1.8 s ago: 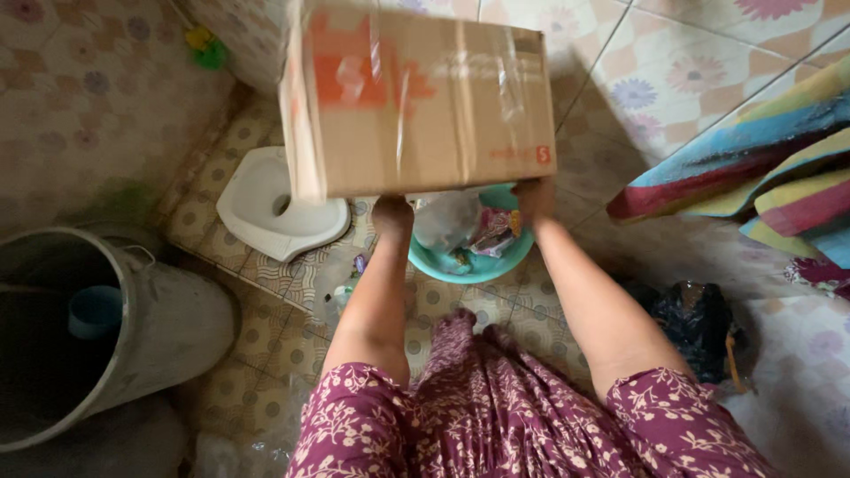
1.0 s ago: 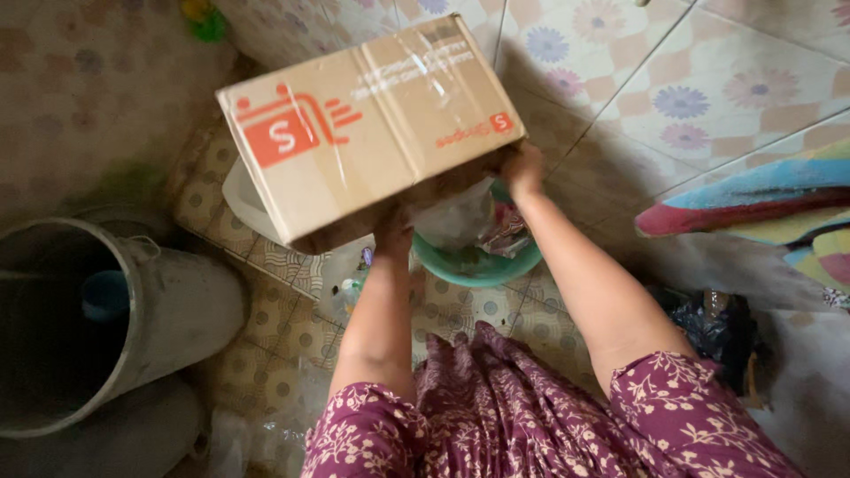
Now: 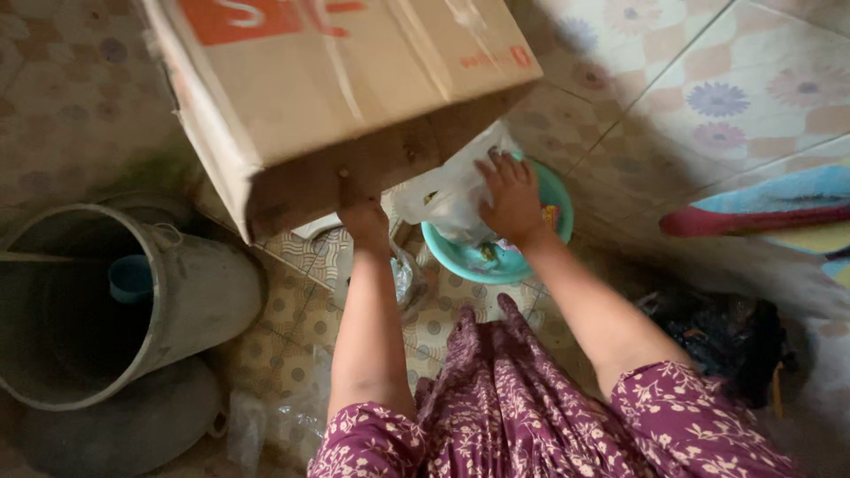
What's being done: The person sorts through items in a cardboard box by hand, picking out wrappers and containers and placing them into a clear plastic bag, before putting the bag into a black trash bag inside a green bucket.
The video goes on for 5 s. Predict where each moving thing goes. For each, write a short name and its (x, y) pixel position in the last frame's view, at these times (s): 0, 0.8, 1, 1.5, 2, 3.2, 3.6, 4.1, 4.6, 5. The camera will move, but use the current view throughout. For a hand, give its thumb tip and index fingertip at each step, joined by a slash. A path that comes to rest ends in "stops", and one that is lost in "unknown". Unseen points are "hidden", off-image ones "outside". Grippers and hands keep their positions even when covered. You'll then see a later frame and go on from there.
brown cardboard box: (345, 100) (347, 105) (359, 102) (364, 79) (402, 74) (394, 88) (400, 91) (425, 140) (341, 130) (334, 112)
clear plastic bag of scraps: (454, 193) (446, 186) (455, 221) stops
left hand: (347, 177)/(346, 164) (348, 201)/(344, 190) (334, 194)/(337, 179) (363, 180)/(362, 169) (363, 180)/(360, 163) (347, 160)/(313, 198) (382, 156)/(320, 184) (346, 195)/(350, 190) (301, 201)/(283, 175) (322, 222)/(305, 191)
right hand: (486, 199)/(481, 163) (459, 205)/(455, 199) (468, 179)/(457, 163) (479, 165)/(480, 150) (445, 129)/(445, 108) (398, 197)/(392, 166) (390, 208)/(407, 188) (384, 171)/(416, 177) (490, 214)/(504, 212) (432, 189)/(415, 199)

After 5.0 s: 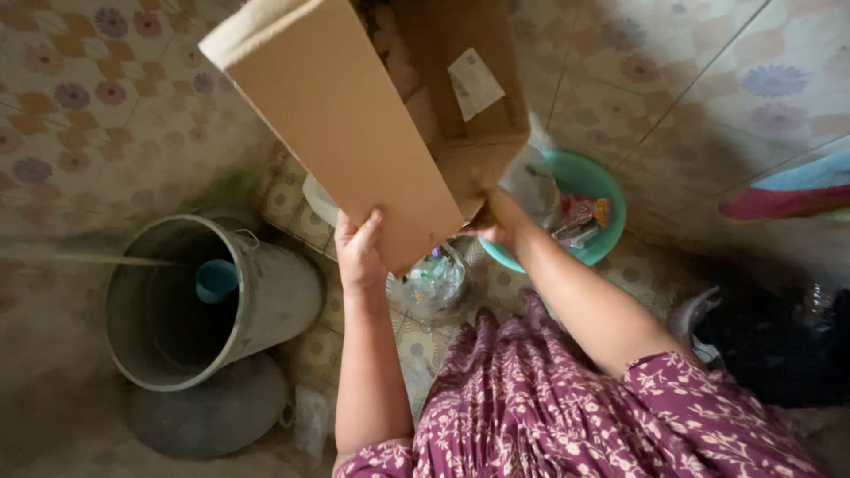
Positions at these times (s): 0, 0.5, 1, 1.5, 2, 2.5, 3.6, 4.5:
brown cardboard box: (385, 113) (413, 115) (391, 118) (396, 138) (373, 170) (376, 168) (426, 153) (345, 192)
clear plastic bag of scraps: (531, 183) (531, 183) (531, 183) (531, 183) (493, 197) hidden hidden (457, 249)
left hand: (376, 214)/(361, 186) (405, 211)/(341, 232) (417, 189)/(398, 183) (430, 198)/(425, 188) (435, 201)/(425, 190) (465, 202)/(457, 190) (473, 186)/(465, 176) (383, 251)/(388, 244)
right hand: (479, 182)/(463, 193) (485, 177)/(485, 168) (481, 168)/(478, 159) (494, 169)/(500, 153) (508, 222)/(518, 205) (514, 192)/(519, 194) (536, 193)/(536, 191) (500, 186)/(492, 170)

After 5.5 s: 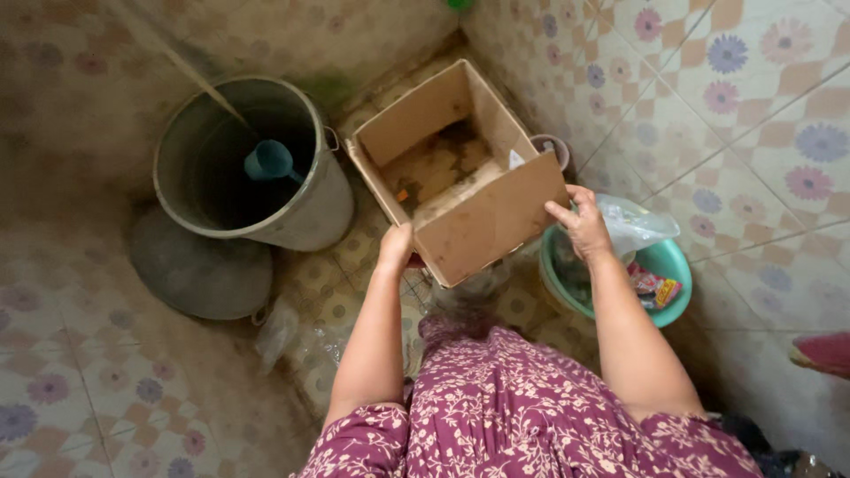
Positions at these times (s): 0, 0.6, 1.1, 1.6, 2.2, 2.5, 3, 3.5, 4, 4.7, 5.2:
brown cardboard box: (454, 173) (475, 148) (485, 162) (482, 189) (481, 185) (404, 113) (420, 141) (432, 153) (450, 168) stops
clear plastic bag of scraps: (618, 232) (618, 232) (618, 232) (618, 232) (618, 232) (618, 232) (618, 232) (618, 232) (586, 244) (581, 265) (586, 271)
left hand: (409, 225)/(418, 229) (360, 185)/(377, 172) (457, 258)/(477, 202) (454, 256)/(459, 253) (423, 230)/(424, 227) (393, 180)/(398, 176) (447, 182)/(448, 170) (465, 181)/(466, 172) (545, 238)/(534, 223) (537, 268)/(536, 263) (548, 266)/(546, 263)
right hand: (551, 206)/(558, 186) (612, 189)/(605, 175) (624, 187)/(620, 175) (565, 219)/(545, 180) (530, 252)/(518, 238) (535, 200)/(545, 152) (579, 254)/(581, 232) (606, 253)/(602, 236) (618, 263)/(631, 241) (580, 293)/(576, 287) (561, 315)/(562, 316)

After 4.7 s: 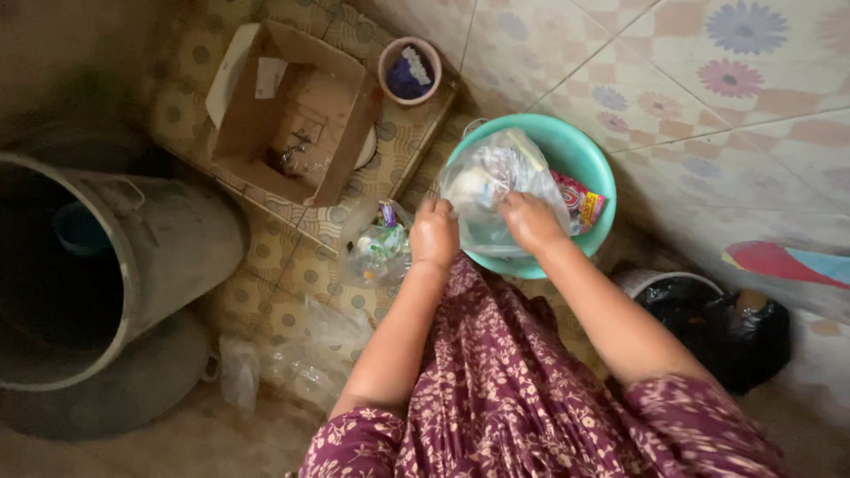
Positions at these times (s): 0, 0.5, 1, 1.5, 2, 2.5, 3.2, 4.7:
clear plastic bag of scraps: (498, 189) (506, 204) (504, 206) (525, 203) (519, 191) (504, 194) (512, 200) (544, 208)
yellow-green vegetable scrap: hidden hidden hidden hidden (518, 252) (519, 241) (520, 225) hidden
left hand: (453, 216)/(450, 211) (462, 220)/(459, 217) (469, 235)/(472, 228) (488, 186)/(479, 188) (446, 168)/(438, 171) (429, 175)/(422, 182) (451, 174)/(441, 182) (480, 171)/(471, 180)
right hand: (510, 214)/(504, 207) (500, 257)/(502, 257) (523, 205)/(524, 202) (532, 226)/(523, 221) (601, 175)/(608, 162) (484, 262)/(488, 253) (565, 244)/(562, 244) (527, 246)/(533, 209)

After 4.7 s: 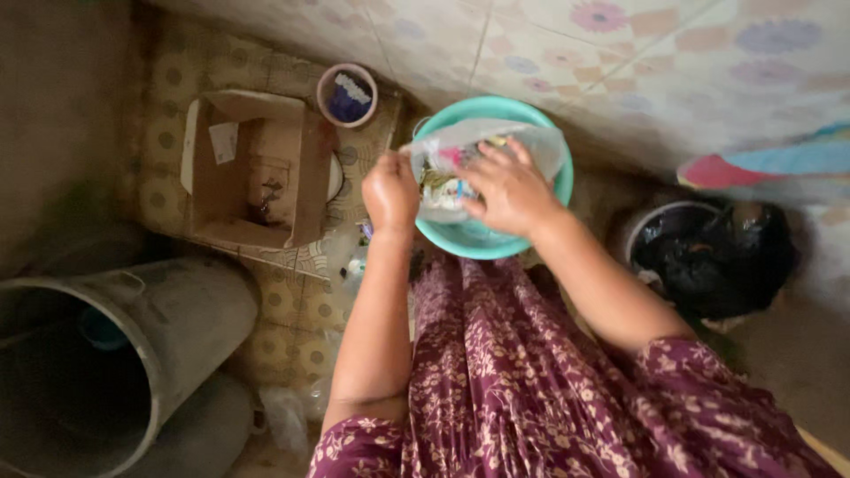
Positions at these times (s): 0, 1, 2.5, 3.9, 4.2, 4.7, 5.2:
clear plastic bag of scraps: (471, 166) (364, 163) (456, 151) (403, 102) stops
black plastic bundle with orange strip: (730, 259) (730, 259) (730, 259) (730, 259) (717, 213) (765, 249) (656, 285)
small pink and white container: (452, 157) (331, 159) (440, 145) hidden hidden hidden hidden
left hand: (404, 152)/(402, 163) (254, 160)/(281, 168) (411, 165)/(396, 169) (587, 268)/(589, 252) (577, 269)/(574, 253) (629, 253)/(616, 227) (556, 255)/(568, 238)
right hand: (463, 206)/(458, 170) (460, 197)/(466, 177) (465, 172)/(464, 145) (667, 235)/(727, 240) (659, 236)/(700, 239) (677, 281)/(689, 266) (605, 280)/(605, 242)

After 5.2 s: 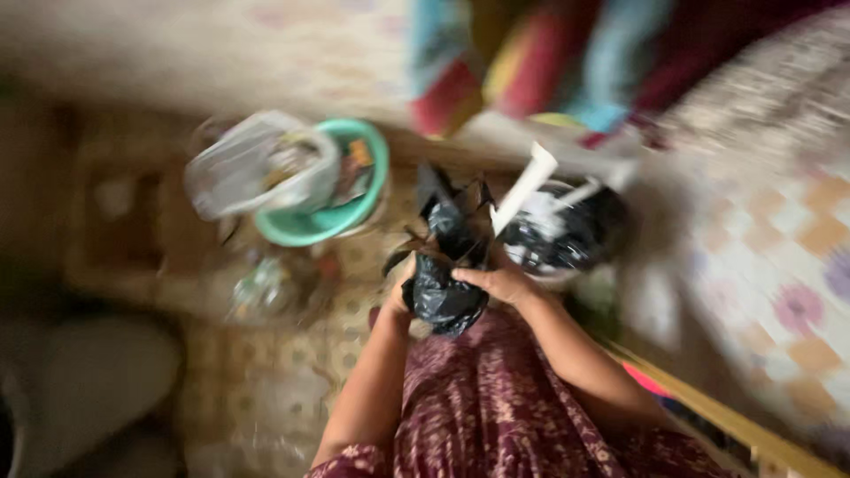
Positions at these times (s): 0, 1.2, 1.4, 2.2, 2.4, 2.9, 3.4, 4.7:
clear plastic bag of scraps: (263, 166) (311, 168) (328, 165) (295, 166) (278, 156) (252, 131) (252, 131) (281, 199)
black plastic bundle with orange strip: (449, 259) (282, 184) (340, 170) (293, 162) (299, 150) (282, 123) (282, 123) (275, 199)
black plastic bundle with white strip: (564, 228) (564, 228) (564, 228) (564, 228) (564, 228) (542, 194) (563, 213) (404, 147)
left hand: (427, 264)/(440, 248) (262, 156)/(276, 165) (294, 166)/(301, 178) (260, 171)/(241, 153) (297, 177)/(286, 155) (405, 194)/(409, 173) (442, 227)/(435, 214) (286, 211)/(250, 222)
right hand: (463, 275)/(467, 244) (331, 181)/(326, 170) (323, 181)/(323, 168) (338, 188)/(331, 161) (405, 198)/(408, 178) (555, 195)/(603, 200) (595, 234)/(619, 235) (463, 184)/(476, 166)

